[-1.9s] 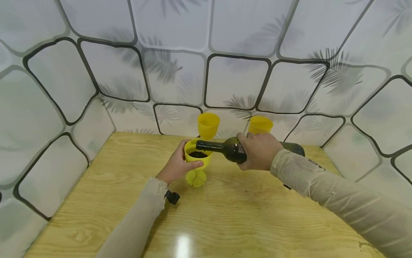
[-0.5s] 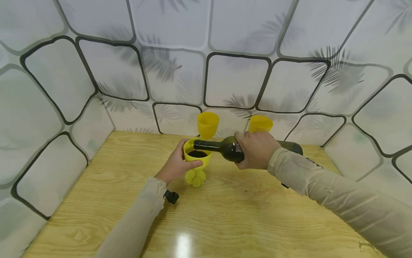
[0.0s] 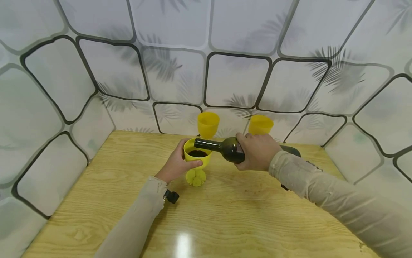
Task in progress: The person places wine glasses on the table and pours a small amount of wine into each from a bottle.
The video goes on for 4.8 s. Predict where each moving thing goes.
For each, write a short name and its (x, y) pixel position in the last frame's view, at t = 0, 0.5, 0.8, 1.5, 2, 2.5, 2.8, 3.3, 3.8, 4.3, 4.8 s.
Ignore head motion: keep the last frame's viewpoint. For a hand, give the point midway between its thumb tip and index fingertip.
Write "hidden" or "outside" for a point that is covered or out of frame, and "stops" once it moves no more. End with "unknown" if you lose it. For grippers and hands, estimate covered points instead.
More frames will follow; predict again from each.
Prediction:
dark green wine bottle: (248, 151) (238, 155) (235, 158) (267, 156) (288, 159) (296, 158) (299, 158) (305, 157) stops
right hand: (238, 155) (233, 157) (230, 159) (262, 152) (283, 154) (290, 154) (293, 153) (301, 151) stops

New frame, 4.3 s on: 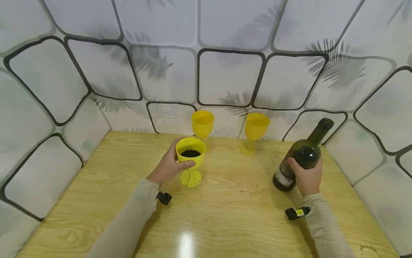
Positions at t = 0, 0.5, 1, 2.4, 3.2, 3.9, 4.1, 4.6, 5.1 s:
lemon-yellow plastic goblet: (191, 160) (192, 160) (191, 161) (172, 140) (173, 134) stops
left hand: (193, 150) (194, 151) (194, 155) (175, 133) (174, 127) (174, 125) (174, 126) (173, 135) (180, 149)

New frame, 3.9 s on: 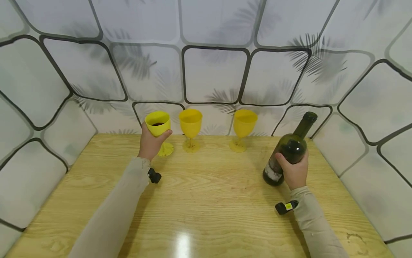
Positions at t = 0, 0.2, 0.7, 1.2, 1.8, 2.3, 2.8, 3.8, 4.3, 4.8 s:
golden-yellow plastic goblet: (191, 128) (191, 128) (191, 128) (191, 128) (191, 128) (191, 128) (191, 128) (195, 135) (203, 147) (207, 156)
left hand: (162, 125) (162, 125) (161, 135) (169, 149) (179, 142) (185, 135) (186, 132) (194, 133) (202, 144) (208, 153)

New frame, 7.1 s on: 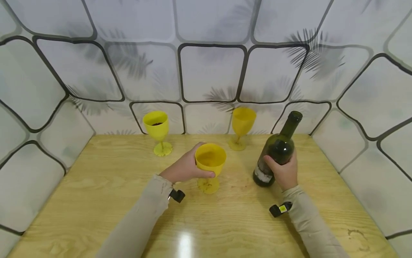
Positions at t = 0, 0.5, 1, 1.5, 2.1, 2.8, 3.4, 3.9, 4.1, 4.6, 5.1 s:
dark green wine bottle: (277, 150) (257, 157) (250, 161) (248, 162) (252, 163) (263, 163) (273, 157) (272, 155) (272, 154) (271, 153) (271, 151)
right hand: (273, 147) (254, 155) (246, 159) (242, 161) (243, 162) (253, 163) (259, 158) (258, 158) (258, 157) (257, 155) (257, 154)

